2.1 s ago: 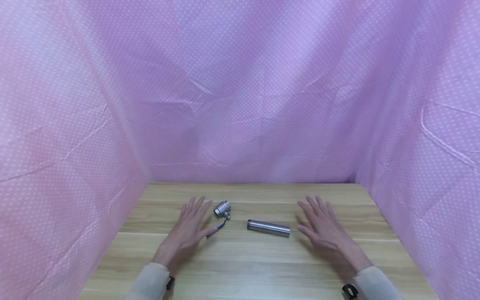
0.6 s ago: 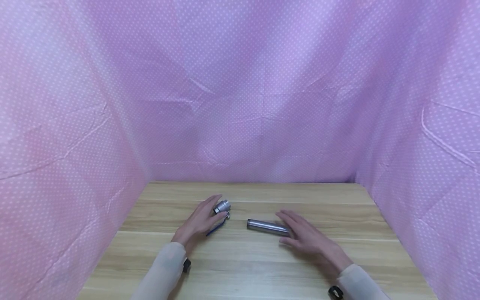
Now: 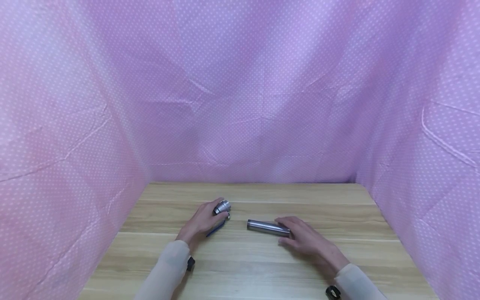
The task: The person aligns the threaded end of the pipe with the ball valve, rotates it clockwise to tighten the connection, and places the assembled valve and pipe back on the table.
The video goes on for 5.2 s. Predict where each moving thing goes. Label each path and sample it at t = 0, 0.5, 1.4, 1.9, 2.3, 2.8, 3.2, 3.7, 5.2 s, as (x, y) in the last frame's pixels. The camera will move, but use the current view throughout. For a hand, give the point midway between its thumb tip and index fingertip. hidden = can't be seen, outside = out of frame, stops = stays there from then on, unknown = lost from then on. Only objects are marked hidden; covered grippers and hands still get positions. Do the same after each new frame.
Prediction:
metal ball valve with blue handle: (223, 208) (222, 208) (222, 211) (223, 214) (227, 212) (232, 204) (236, 204) (241, 210) (241, 215)
threaded steel pipe: (269, 228) (269, 229) (268, 229) (271, 227) (276, 223) (282, 206) (287, 204) (287, 208) (284, 213)
left hand: (225, 209) (223, 210) (222, 213) (223, 216) (227, 214) (232, 206) (235, 206) (241, 213) (242, 219)
right hand: (277, 232) (278, 234) (277, 234) (281, 231) (286, 225) (295, 210) (303, 208) (305, 211) (300, 215)

